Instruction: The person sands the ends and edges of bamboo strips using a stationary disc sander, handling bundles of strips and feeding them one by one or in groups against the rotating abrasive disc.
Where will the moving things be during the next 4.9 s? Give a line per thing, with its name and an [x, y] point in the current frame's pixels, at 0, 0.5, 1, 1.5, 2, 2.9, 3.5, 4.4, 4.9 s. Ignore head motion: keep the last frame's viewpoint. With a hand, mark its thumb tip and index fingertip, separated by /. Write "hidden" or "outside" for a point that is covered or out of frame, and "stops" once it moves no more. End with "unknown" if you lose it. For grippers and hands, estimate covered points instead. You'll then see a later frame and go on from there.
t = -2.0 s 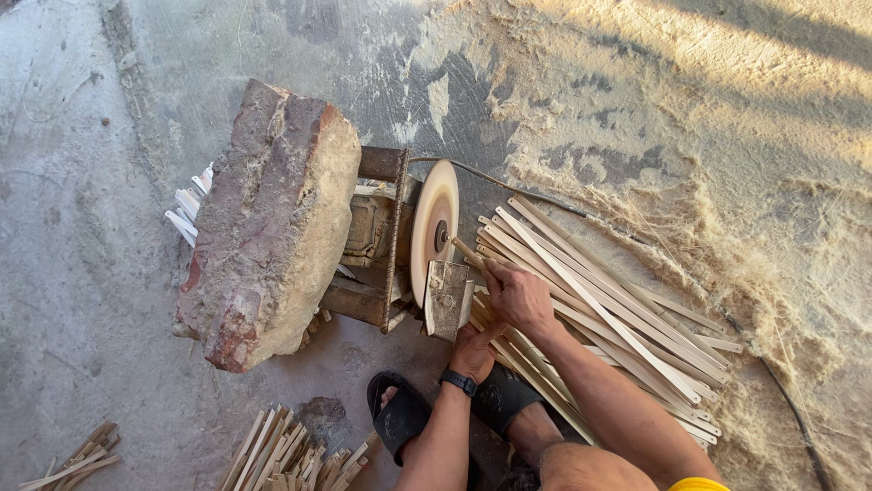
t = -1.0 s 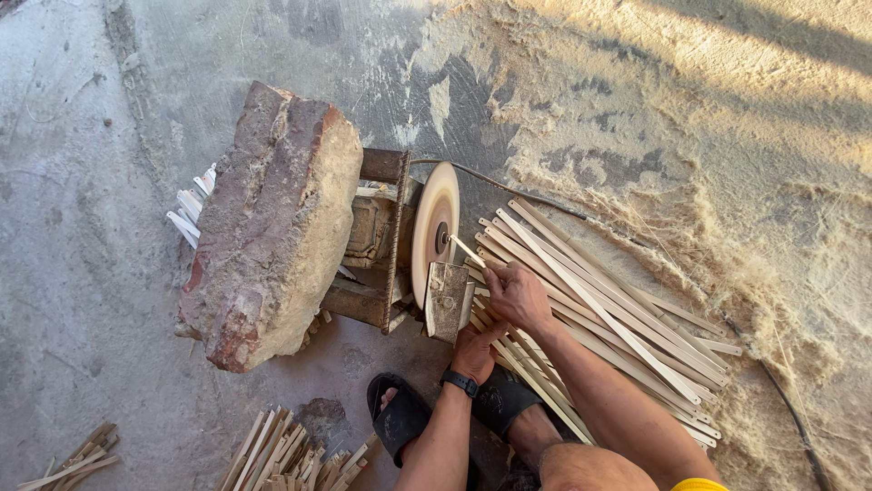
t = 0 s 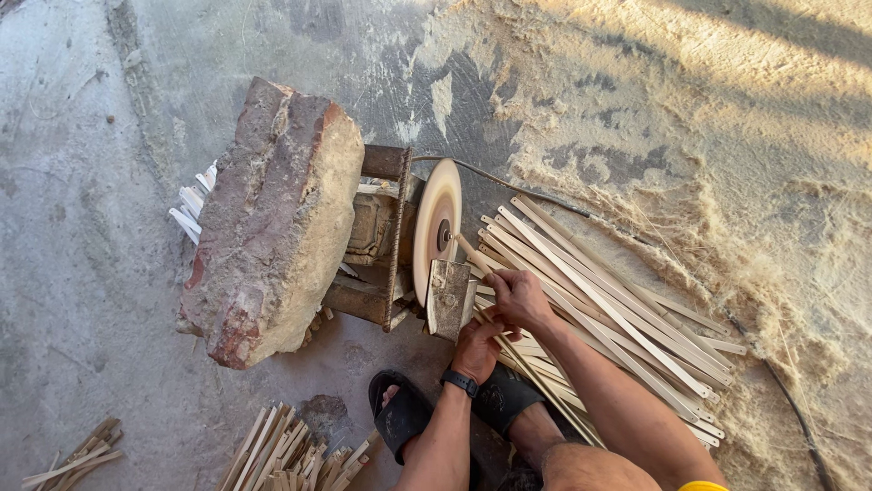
bundle of bamboo strips: [609, 303] [609, 303] [609, 303] [609, 303] [609, 303] [609, 303] [609, 303] [602, 322] [606, 318]
bamboo strip: hidden hidden [553, 378] [558, 338] [559, 332] hidden hidden hidden hidden
bamboo strip: hidden hidden hidden hidden hidden [537, 352] [580, 324] hidden hidden
right hand: [491, 278]/[484, 283] [486, 274]/[490, 265] [512, 329]/[511, 327] [489, 271]/[484, 276] [484, 267]/[487, 259] [488, 284]/[483, 288] [499, 279]/[506, 270] [561, 315]/[567, 275] [572, 308]/[574, 281]

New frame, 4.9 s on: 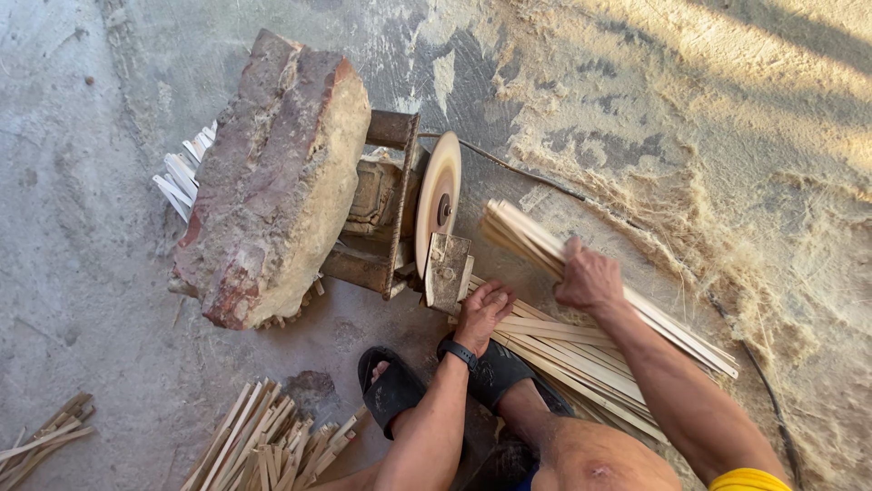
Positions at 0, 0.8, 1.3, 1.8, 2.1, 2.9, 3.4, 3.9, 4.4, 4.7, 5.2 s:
bundle of bamboo strips: [606, 289] [310, 255] [136, 338] [211, 260] [197, 253] hidden hidden hidden hidden hidden hidden
bundle of bamboo strips: [572, 361] [572, 361] [572, 361] [572, 361] [536, 341] [525, 333] [556, 333] [551, 334] [554, 333] [543, 338] [536, 339]
bamboo strip: hidden hidden hidden hidden hidden hidden hidden hidden [548, 303] [523, 280] [561, 290]
left hand: [503, 295]/[502, 282] [443, 398]/[439, 366] [221, 343]/[220, 344] [264, 290]/[215, 298] [258, 295]/[221, 305] [475, 335]/[459, 324] [523, 308]/[512, 288] [505, 276]/[502, 260] [492, 266]/[496, 268] [487, 270]/[486, 265] [487, 278]/[489, 270]
right hand: [571, 282]/[573, 256] [286, 394]/[294, 275] [532, 375]/[540, 305] [542, 345]/[543, 327] [550, 403]/[558, 349] [546, 406]/[552, 384] [585, 400]/[586, 389] [528, 327]/[539, 305] [522, 282]/[527, 283] [488, 249]/[487, 243] [486, 244]/[486, 233]

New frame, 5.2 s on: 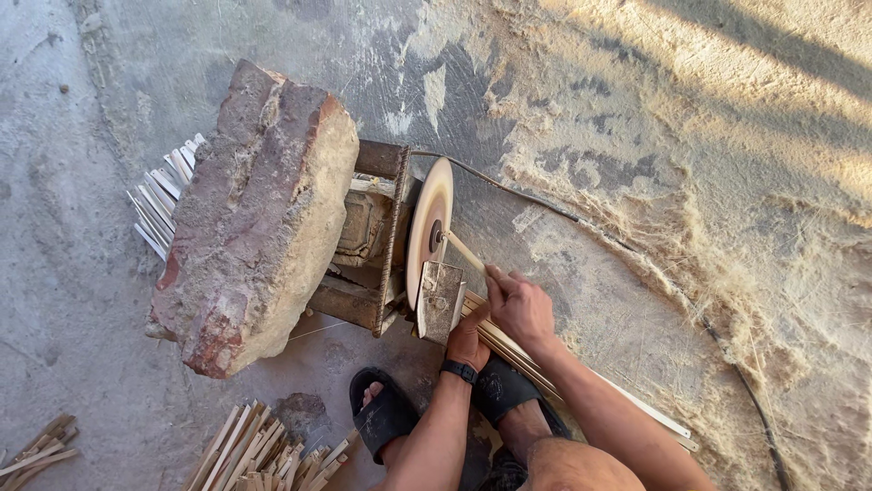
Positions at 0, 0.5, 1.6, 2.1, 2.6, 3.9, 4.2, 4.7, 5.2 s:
bundle of bamboo strips: [531, 366] [551, 364] [536, 364] [539, 362] [526, 365] [526, 366] [540, 365] [526, 364] [523, 364]
bamboo strip: [565, 341] [615, 289] stops
bamboo strip: hidden hidden [574, 341] [611, 275] stops
bamboo strip: hidden hidden hidden [580, 344] [572, 347] [574, 300] stops
bamboo strip: hidden hidden hidden hidden hidden [566, 348] [565, 317] [599, 293] [599, 293]
right hand: [486, 279]/[486, 266] [516, 309]/[523, 291] [497, 278]/[496, 266] [499, 290]/[495, 283] [487, 284]/[489, 273] [477, 280]/[479, 266] [503, 298]/[510, 285] [480, 275]/[478, 270] [480, 277]/[483, 262]

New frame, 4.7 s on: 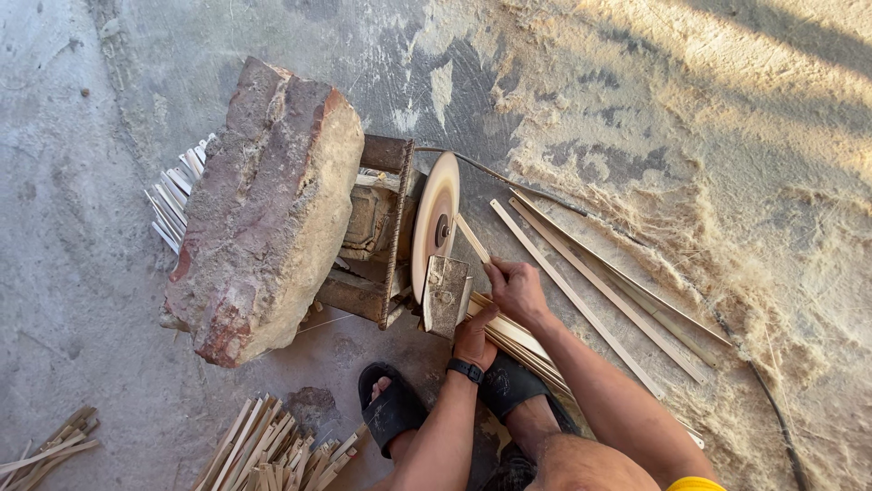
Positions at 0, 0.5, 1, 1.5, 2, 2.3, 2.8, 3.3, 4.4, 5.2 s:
bundle of bamboo strips: [537, 360] [533, 359] [556, 364] [536, 364] [535, 359] [554, 360] [537, 358] [529, 353] [528, 356] [538, 362]
bamboo strip: [565, 334] [572, 339] [602, 297] stops
bamboo strip: hidden hidden [584, 357] [568, 347] [574, 342] [592, 314] [592, 314] hidden hidden hidden
bamboo strip: hidden hidden hidden hidden hidden [576, 348] [557, 332] [568, 320] hidden hidden
right hand: [487, 270]/[485, 266] [486, 272]/[489, 258] [524, 316]/[527, 316] [483, 284]/[482, 277] [489, 278]/[489, 268] [518, 313]/[525, 310] [495, 275]/[495, 269] [500, 278]/[500, 260] [490, 273]/[487, 257] [491, 280]/[488, 273]

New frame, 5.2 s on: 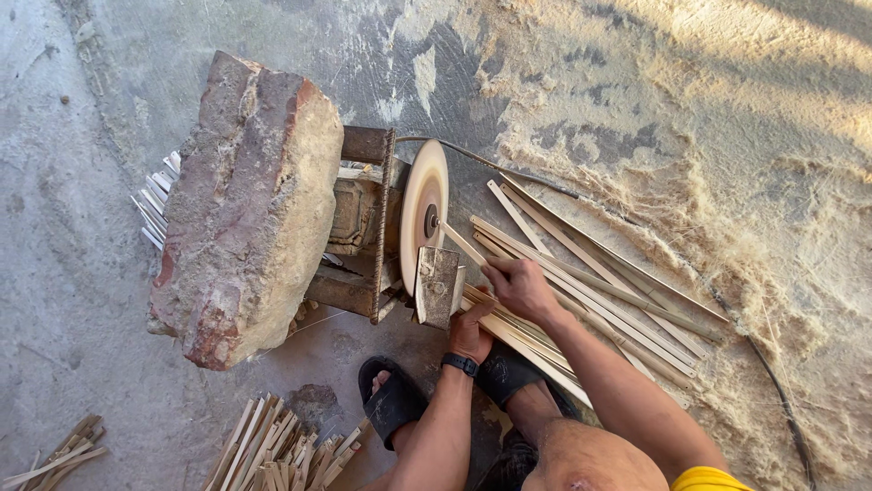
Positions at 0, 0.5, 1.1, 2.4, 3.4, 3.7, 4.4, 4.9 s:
bamboo strip: hidden hidden hidden hidden hidden hidden [557, 332] [574, 312]
right hand: [486, 270]/[482, 264] [476, 263]/[481, 249] [510, 299]/[509, 294] [501, 282]/[512, 262] [474, 266]/[478, 249] [497, 286]/[503, 270] [477, 277]/[474, 270] [491, 267]/[493, 251]

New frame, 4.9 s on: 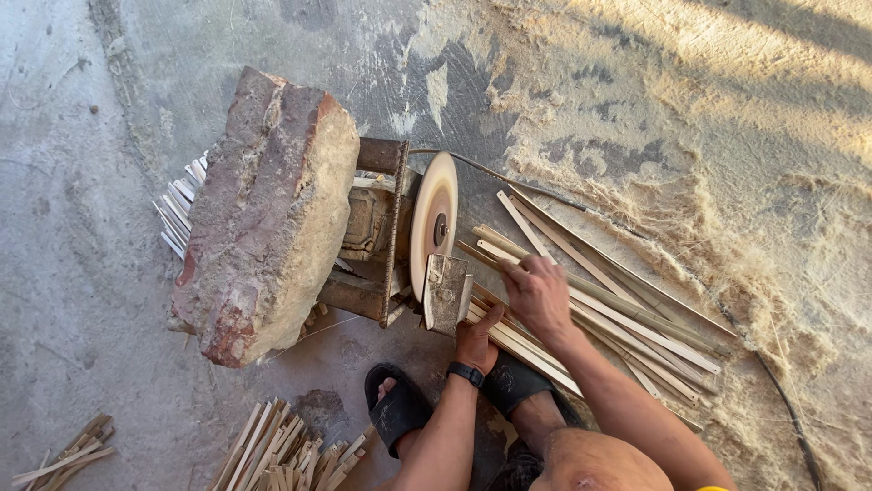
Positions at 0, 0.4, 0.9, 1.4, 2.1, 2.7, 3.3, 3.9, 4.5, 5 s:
bamboo strip: hidden hidden hidden [570, 355] [567, 336] hidden hidden hidden hidden hidden
bamboo strip: hidden hidden hidden hidden hidden [570, 355] [569, 328] hidden hidden hidden
bamboo strip: hidden hidden hidden hidden hidden hidden hidden hidden [546, 334] [574, 329]
right hand: [501, 275]/[504, 258] [509, 288]/[503, 284] [492, 274]/[495, 265] [516, 301]/[522, 287] [493, 274]/[494, 264] [515, 314]/[522, 306] [499, 278]/[498, 264] [515, 303]/[522, 288] [488, 273]/[486, 267] [494, 272]/[497, 258]

